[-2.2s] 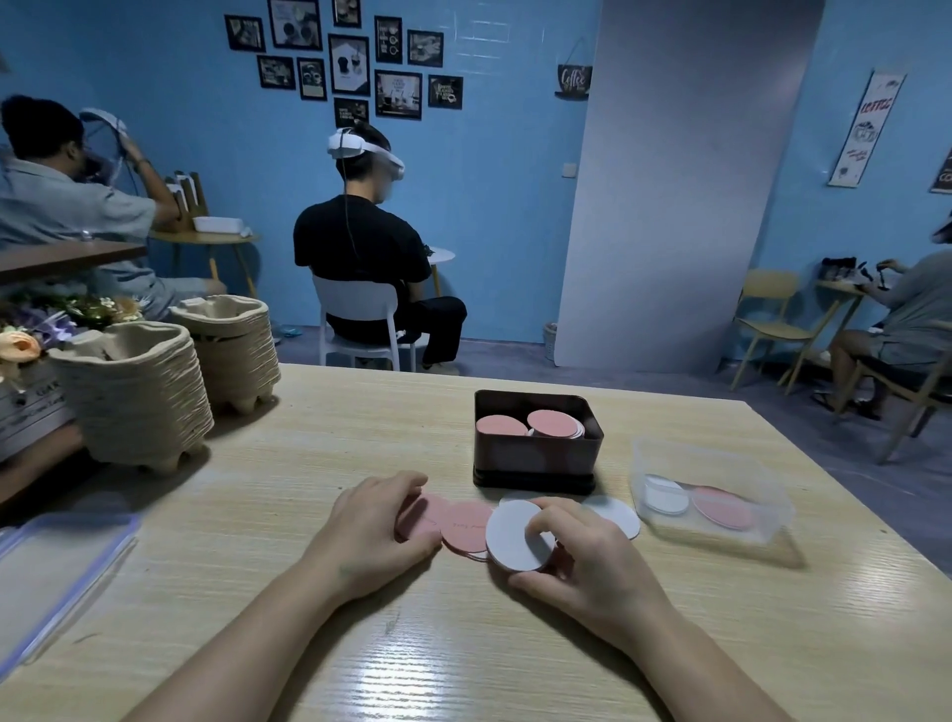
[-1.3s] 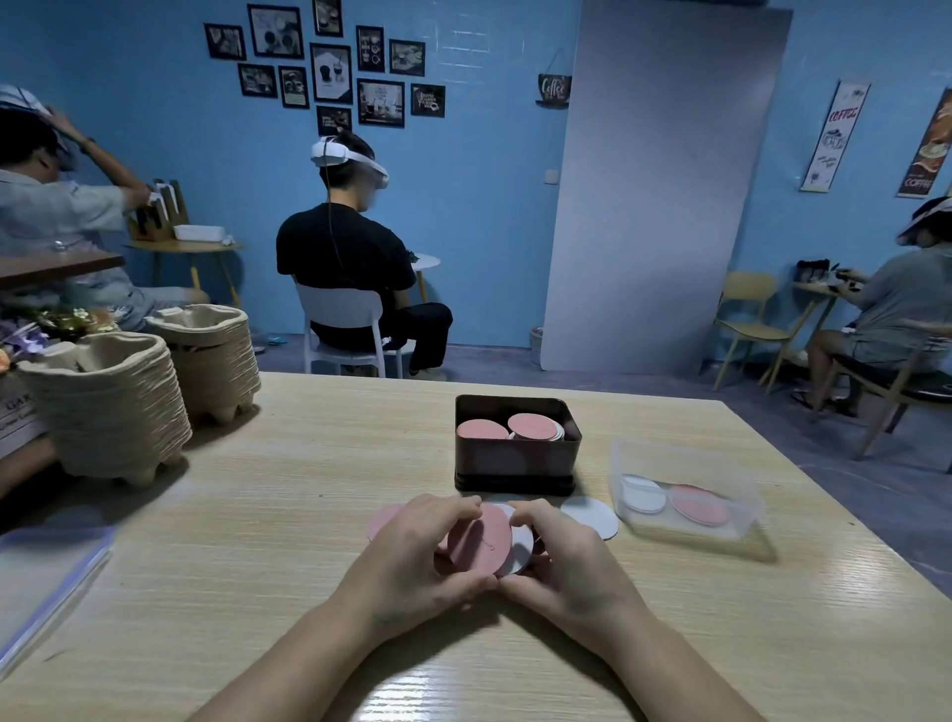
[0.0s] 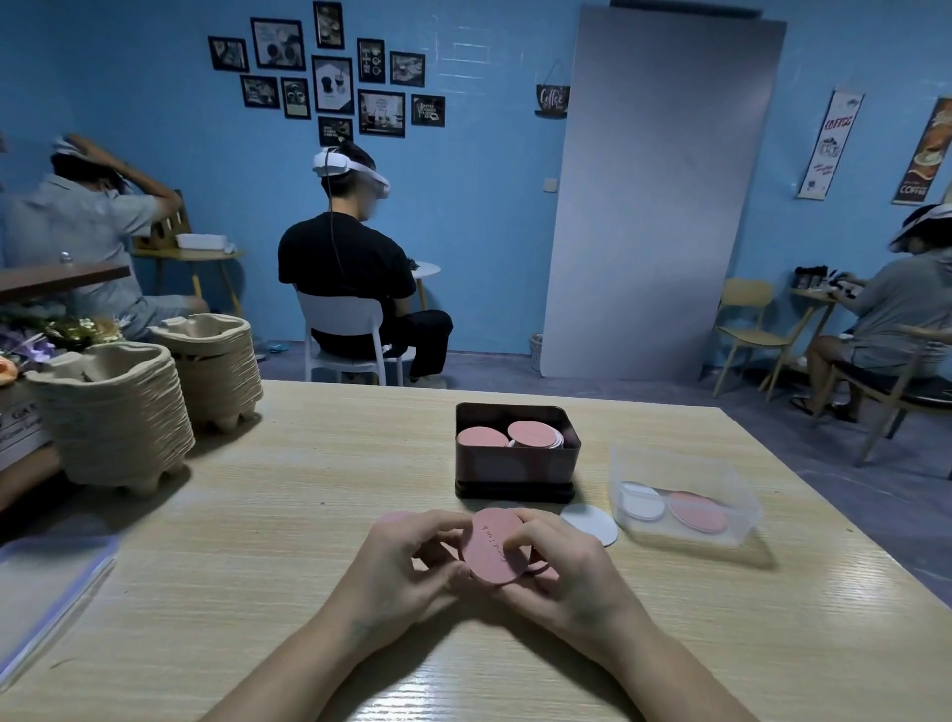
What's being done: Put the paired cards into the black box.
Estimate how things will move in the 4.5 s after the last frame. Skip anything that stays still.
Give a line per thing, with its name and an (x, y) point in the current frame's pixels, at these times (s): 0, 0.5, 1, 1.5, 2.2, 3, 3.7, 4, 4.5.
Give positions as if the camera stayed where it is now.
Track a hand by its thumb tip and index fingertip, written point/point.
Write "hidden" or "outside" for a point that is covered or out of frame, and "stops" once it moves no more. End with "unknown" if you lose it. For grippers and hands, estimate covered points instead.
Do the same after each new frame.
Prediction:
small stack of round cards: (495, 545) (515, 525) (544, 427) stops
pink round card: hidden hidden hidden hidden hidden (525, 546) (525, 546) (541, 559) (530, 553)
left hand: (466, 565)/(475, 524) (488, 540)/(510, 498) (490, 435)/(500, 413) (484, 427)/(492, 426) (518, 430)/(523, 439) (477, 505)/(482, 477) (465, 564)/(467, 550) (466, 564)/(466, 553) (475, 564)/(496, 543)
right hand: (495, 582)/(511, 556) (522, 556)/(537, 533) (543, 446)/(563, 432) (534, 439)/(550, 422) (555, 427)/(554, 432) (523, 499)/(532, 495) (517, 565)/(547, 555) (540, 587)/(560, 560) (532, 586)/(552, 559)

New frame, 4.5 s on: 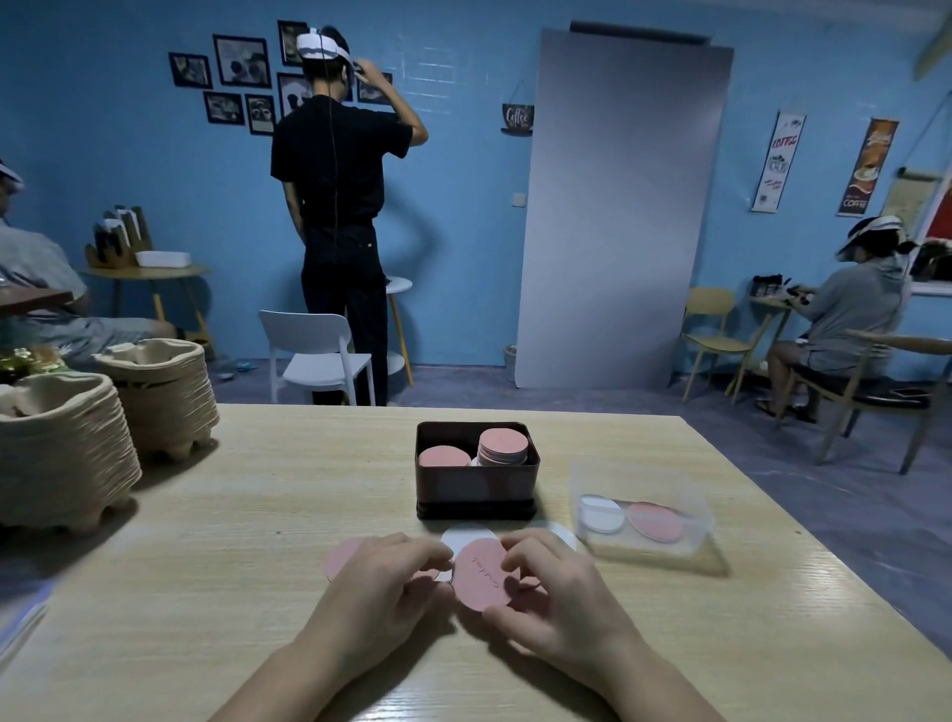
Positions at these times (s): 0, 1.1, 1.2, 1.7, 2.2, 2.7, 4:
pink round card: (485, 575) (537, 566) (538, 563) (494, 563) hidden hidden hidden
white round card: (467, 537) (471, 546) (466, 550) (460, 569) (476, 559) (471, 565) (484, 567)
pink round card: (417, 567) (417, 567) (417, 567) (417, 567) (417, 567) (417, 567) (438, 573)
left hand: (433, 588)/(453, 566) (487, 560)/(457, 534) (484, 565)/(453, 539) (460, 610)/(446, 548) (449, 594)/(441, 564) (439, 598)/(440, 580) (439, 612)/(426, 563)
right hand: (488, 608)/(508, 579) (531, 605)/(534, 552) (532, 602)/(536, 552) (477, 609)/(475, 518) (483, 599)/(492, 573) (469, 613)/(484, 577) (478, 616)/(501, 589)

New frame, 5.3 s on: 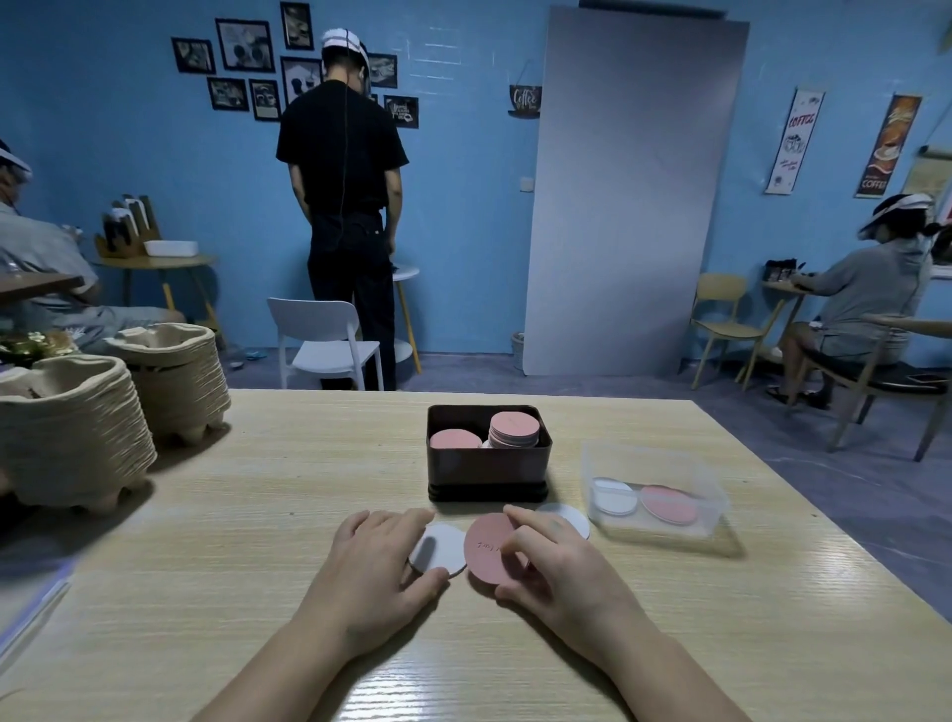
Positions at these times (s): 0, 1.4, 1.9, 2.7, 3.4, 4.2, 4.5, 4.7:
white round card: (437, 549) (491, 545) (507, 541) hidden hidden hidden hidden hidden
pink round card: hidden (439, 550) (426, 536) (484, 544) (477, 553) (453, 544) (467, 532) (487, 542)
pink round card: (365, 538) (365, 538) (365, 538) (365, 538) (365, 538) (365, 546) (427, 542) (448, 543)
left hand: (446, 566)/(436, 511) (449, 568)/(443, 521) (441, 557)/(420, 521) (451, 578)/(453, 543) (444, 587)/(459, 552) (386, 560)/(365, 501) (437, 571)/(428, 520) (455, 577)/(434, 543)
right hand: (498, 590)/(517, 568) (494, 591)/(514, 565) (505, 582)/(528, 561) (491, 586)/(509, 564) (477, 607)/(498, 571) (452, 587)/(477, 560) (465, 572)/(487, 550) (473, 583)/(482, 536)

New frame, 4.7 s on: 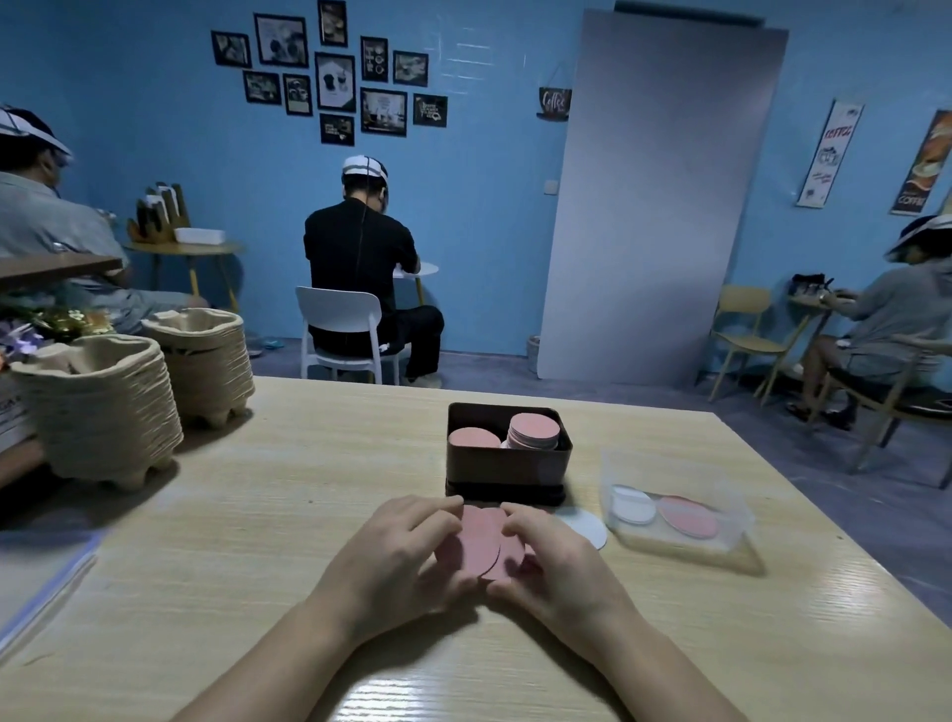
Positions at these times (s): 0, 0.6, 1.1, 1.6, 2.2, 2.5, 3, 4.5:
pink round card: (469, 540) (488, 545) (510, 541) (615, 560) (615, 565) (585, 557) hidden hidden
pink round card: hidden hidden hidden (550, 545) (529, 563) (527, 554) (559, 562) (640, 568)
left hand: (473, 575)/(453, 539) (455, 562)/(461, 529) (474, 573)/(481, 533) (542, 578)/(532, 541) (542, 587)/(525, 528) (532, 595)/(526, 532) (549, 606)/(541, 542) (603, 563)/(598, 539)
right hand: (490, 583)/(501, 536) (488, 588)/(511, 560) (511, 582)/(534, 559) (609, 607)/(635, 580) (610, 612)/(636, 585) (573, 602)/(600, 575) (558, 602)/(582, 573) (631, 601)/(645, 569)

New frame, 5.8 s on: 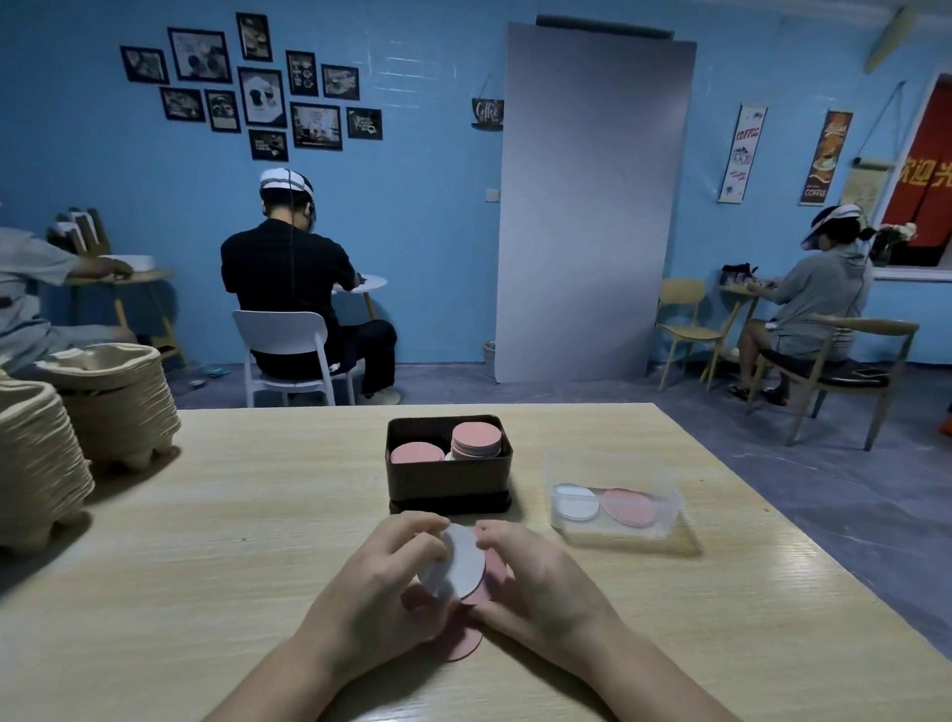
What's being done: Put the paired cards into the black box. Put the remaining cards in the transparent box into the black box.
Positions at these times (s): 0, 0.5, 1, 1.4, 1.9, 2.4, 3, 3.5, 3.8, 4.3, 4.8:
white round card: (452, 561) (475, 556) (477, 557) (475, 566) (467, 559) (436, 455) (418, 434) (410, 440) stops
pink round card: (452, 636) (452, 636) (452, 636) (452, 636) (452, 636) (452, 636) (452, 636) (452, 636) (452, 636) (380, 624) (403, 581)
pink round card: hidden hidden hidden hidden hidden hidden hidden hidden (448, 611) (449, 628) (461, 588)
left hand: (446, 601)/(438, 568) (439, 593)/(444, 567) (443, 588)/(452, 540) (461, 617)/(463, 542) (448, 601)/(456, 536) (411, 500)/(415, 439) (390, 500)/(400, 457) (389, 502)/(400, 446) (379, 519)/(391, 481) (393, 642)/(398, 562) (419, 619)/(411, 564)
right hand: (466, 605)/(473, 543) (476, 594)/(504, 568) (474, 596)/(506, 568) (468, 606)/(498, 572) (476, 596)/(488, 566) (441, 487)/(460, 463) (422, 459)/(430, 431) (424, 453)/(434, 438) (452, 491)/(461, 494) (443, 664)/(445, 580) (442, 622)/(455, 565)

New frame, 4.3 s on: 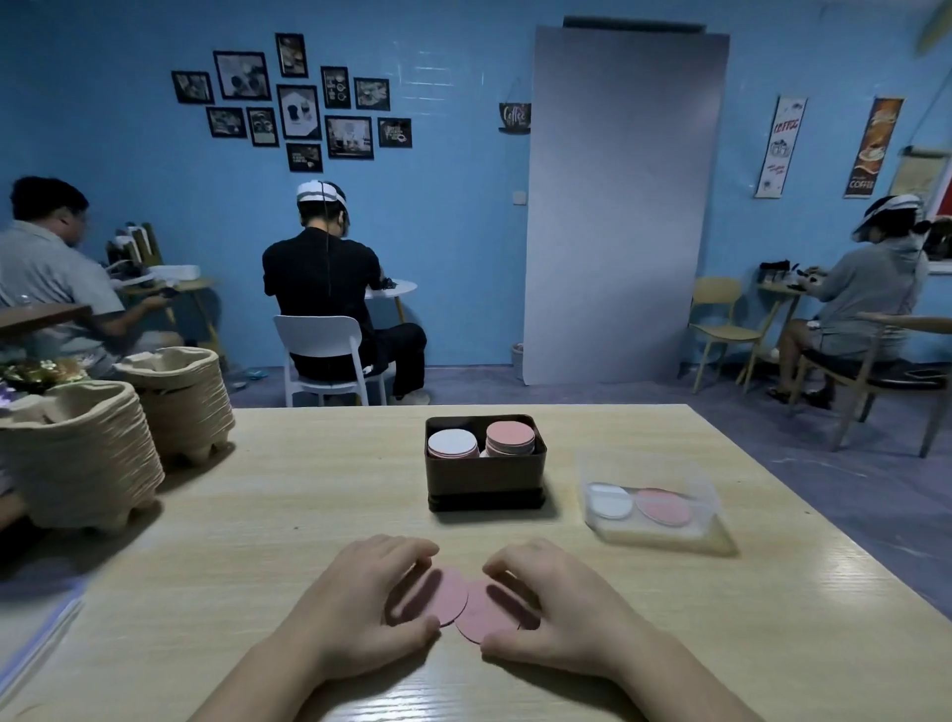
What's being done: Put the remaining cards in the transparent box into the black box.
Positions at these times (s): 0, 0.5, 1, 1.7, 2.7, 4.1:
pink round card: (436, 595) (455, 569) (491, 570) (498, 552) (502, 546) (453, 441)
pink round card: (489, 613) (501, 577) (501, 570) (504, 555) (508, 548) (509, 434)
left hand: (437, 624)/(440, 551) (461, 604)/(452, 553) (478, 589)/(482, 576) (469, 579)/(494, 550) (482, 578)/(481, 550) (452, 493)/(455, 474)
right hand: (485, 647)/(484, 569) (483, 607)/(494, 555) (492, 609)/(505, 570) (510, 573)/(513, 554) (505, 579)/(524, 558) (510, 459)/(523, 463)

